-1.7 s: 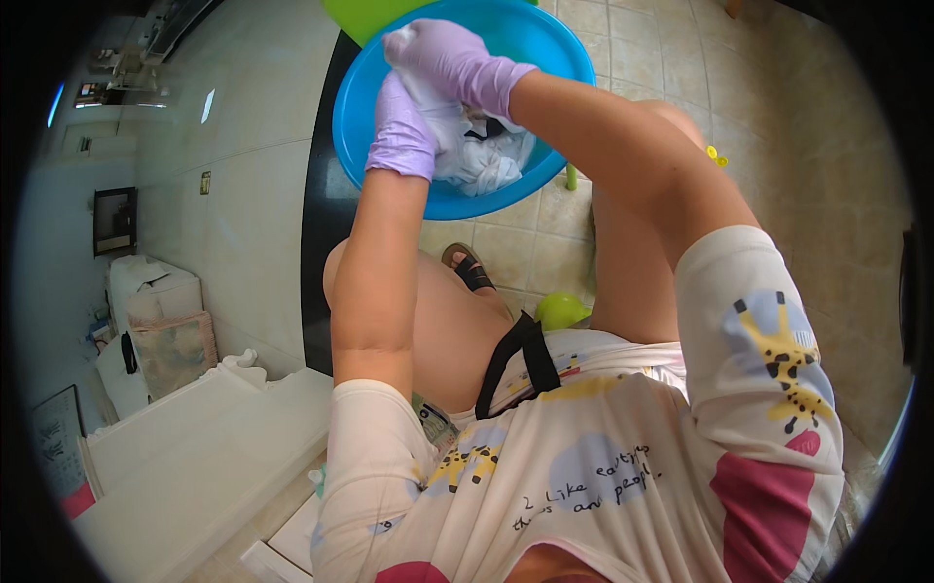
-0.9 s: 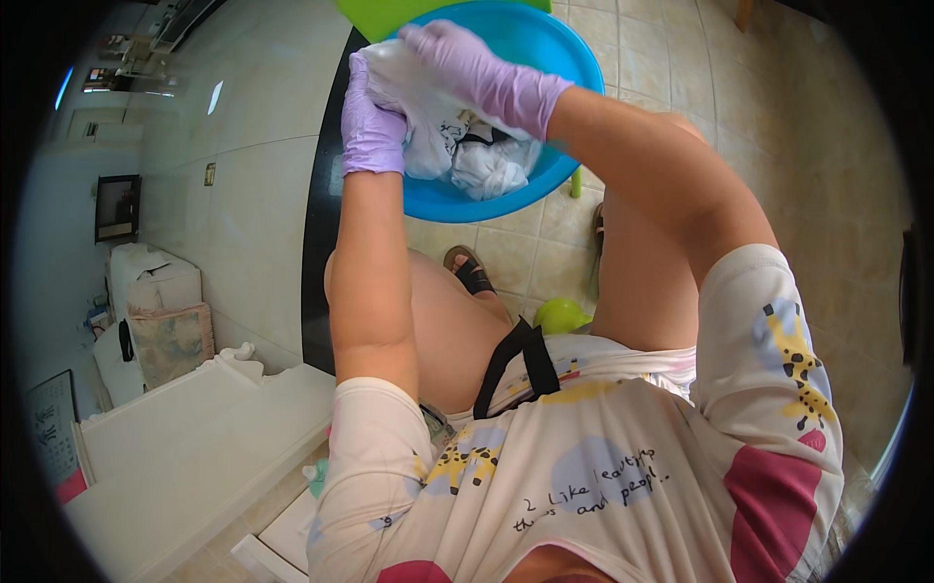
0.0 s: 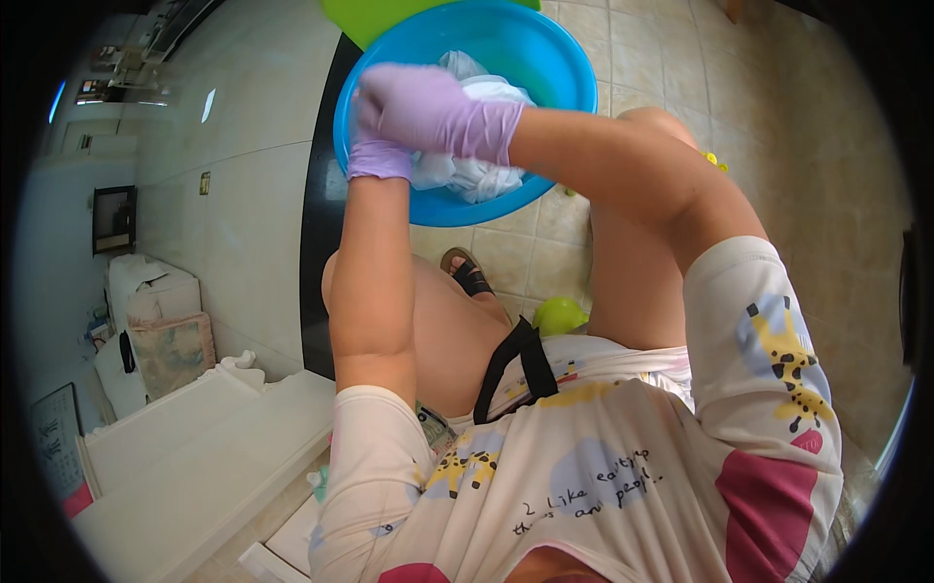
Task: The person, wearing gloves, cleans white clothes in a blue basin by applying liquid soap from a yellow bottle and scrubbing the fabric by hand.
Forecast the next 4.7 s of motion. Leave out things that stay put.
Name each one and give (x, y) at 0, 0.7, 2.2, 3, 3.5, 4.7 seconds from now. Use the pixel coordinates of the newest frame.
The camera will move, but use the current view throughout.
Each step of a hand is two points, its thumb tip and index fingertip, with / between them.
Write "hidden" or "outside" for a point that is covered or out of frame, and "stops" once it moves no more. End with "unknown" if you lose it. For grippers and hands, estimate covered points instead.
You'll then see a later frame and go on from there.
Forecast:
white garment with black trim: (470, 157) (454, 119) (466, 130) (445, 123) (455, 120) (432, 88)
left hand: (406, 70)/(425, 53) (381, 54)/(420, 44) (404, 59)/(430, 43) (350, 60)/(383, 52) (385, 68)/(401, 60) (363, 80)/(395, 71)
right hand: (366, 98)/(385, 96) (390, 31)/(406, 33) (392, 40)/(405, 34) (391, 64)/(394, 56) (435, 51)/(440, 45) (405, 165)/(402, 168)

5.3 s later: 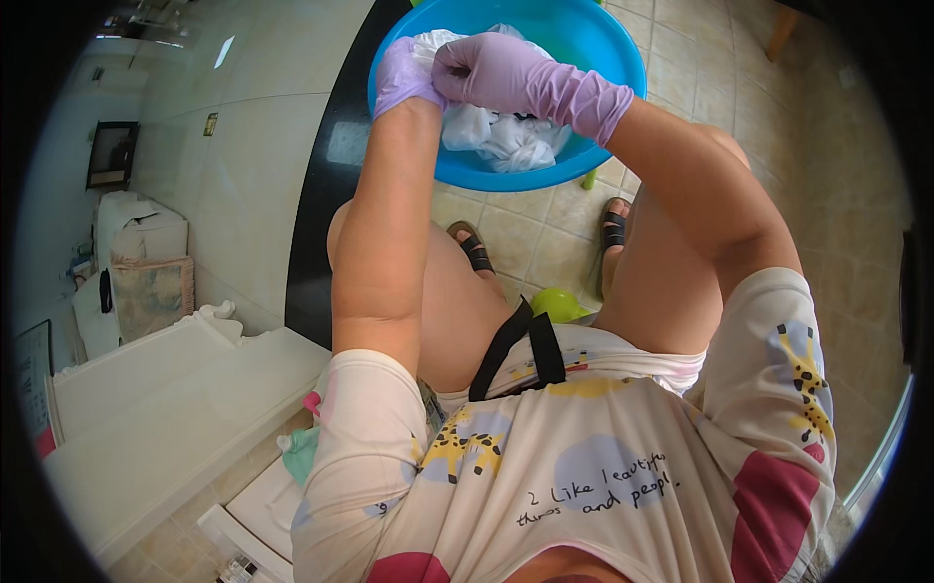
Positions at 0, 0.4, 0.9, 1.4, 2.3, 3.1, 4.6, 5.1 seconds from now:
white garment with black trim: (485, 125) (473, 126) (464, 54) (466, 69) (491, 48) (480, 76) stops
left hand: (407, 43)/(424, 44) (437, 55)/(435, 64) (411, 53)/(414, 58) (404, 51)/(425, 55) (442, 35)/(458, 32) (443, 61)/(435, 56) (435, 55)/(413, 47) (436, 52)/(413, 42)
right hand: (431, 89)/(427, 85) (439, 94)/(434, 84) (429, 114)/(428, 105) (416, 164)/(409, 161) (434, 112)/(444, 104) (382, 169)/(390, 177) (411, 156)/(411, 142) (414, 170)/(422, 164)

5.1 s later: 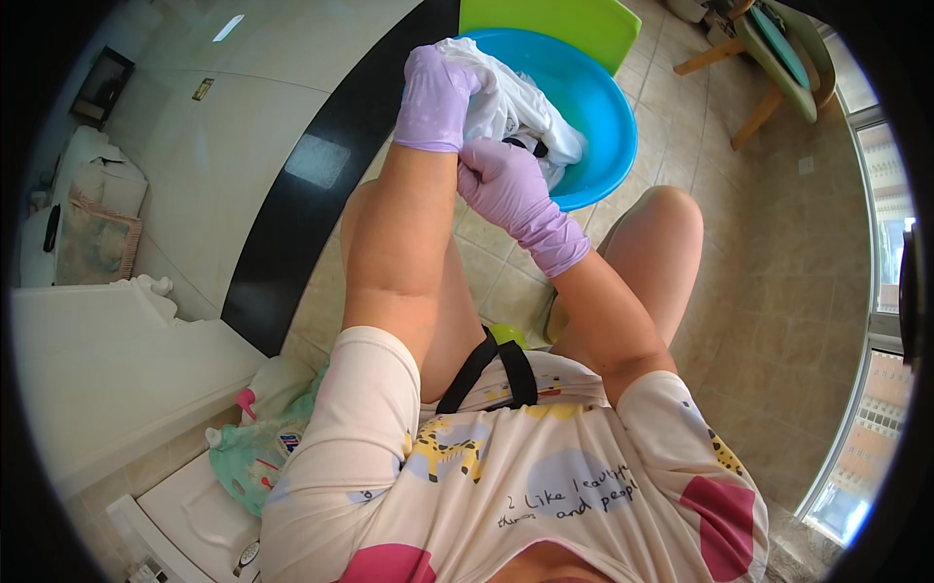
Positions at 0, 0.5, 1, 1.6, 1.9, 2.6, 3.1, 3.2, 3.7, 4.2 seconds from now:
white garment with black trim: (511, 111) (524, 107) (539, 117) (524, 105) (525, 121) (542, 122) (536, 143) (537, 145) (551, 127) (549, 124)
left hand: (489, 82)/(469, 66) (482, 32)/(492, 44) (505, 42)/(497, 48) (502, 37)/(514, 46) (503, 41)/(515, 45) (497, 54)/(503, 63) (532, 62)/(547, 69) (520, 59)/(537, 67) (501, 65)/(528, 69) (488, 59)/(501, 65)
right hand: (457, 167)/(462, 166) (476, 168)/(476, 157) (466, 154)/(478, 155) (475, 167)/(485, 162) (549, 61)/(556, 37) (478, 79)/(492, 74) (539, 42)/(539, 47) (528, 55)/(528, 63) (487, 89)/(488, 89) (484, 73)/(483, 73)

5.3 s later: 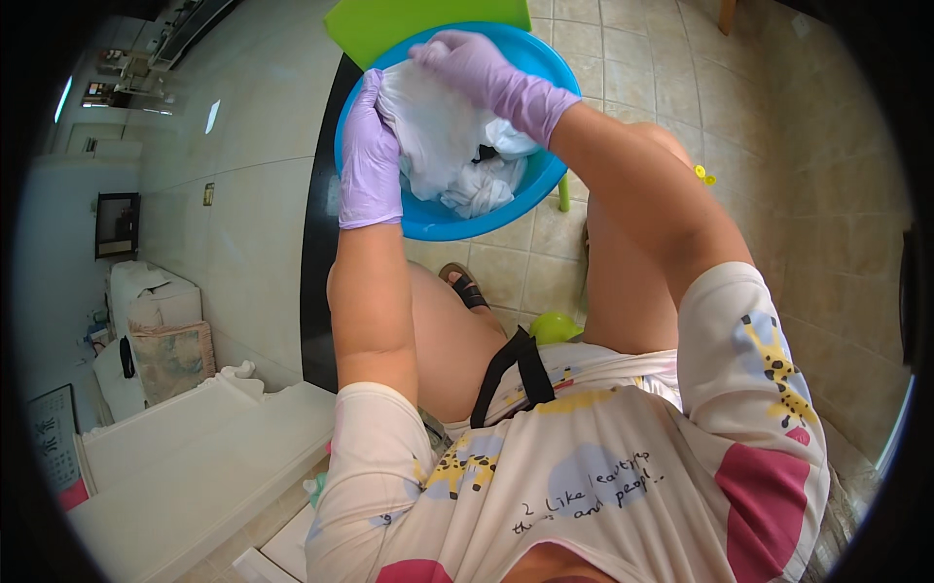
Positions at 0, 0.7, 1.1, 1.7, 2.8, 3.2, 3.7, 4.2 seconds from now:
white garment with black trim: (450, 137) (470, 151) (458, 142) (458, 135) (452, 115) (443, 110) (468, 148) (463, 180)
left hand: (363, 76)/(380, 73) (436, 83)/(439, 76) (388, 68)/(415, 63) (408, 103)/(421, 99) (378, 99)/(384, 97) (331, 81)/(359, 66) (406, 73)/(428, 72) (375, 88)/(396, 87)
right hand: (406, 64)/(411, 68) (397, 70)/(412, 71) (393, 51)/(408, 45) (436, 48)/(442, 48) (450, 16)/(453, 21) (444, 18)/(442, 24) (395, 71)/(405, 66) (368, 122)/(381, 110)

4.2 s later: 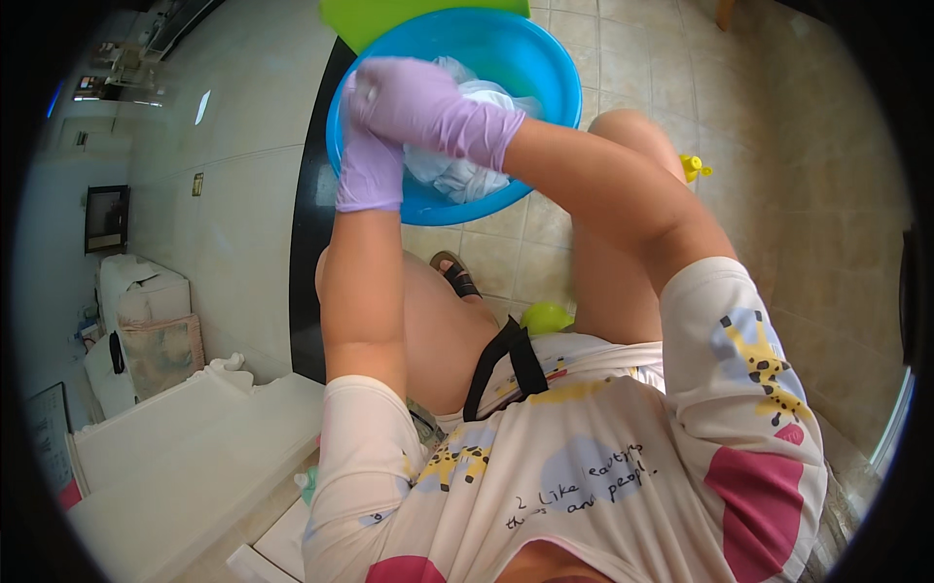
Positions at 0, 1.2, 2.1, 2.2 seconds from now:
white garment with black trim: (461, 163) (465, 120) (432, 102) (429, 100)
left hand: (374, 68)/(396, 67) (393, 43)/(429, 42) (277, 88)/(314, 74) (274, 89)/(313, 75)
right hand: (366, 101)/(380, 90) (407, 31)/(419, 32) (481, 48)/(475, 44) (479, 42)/(472, 40)

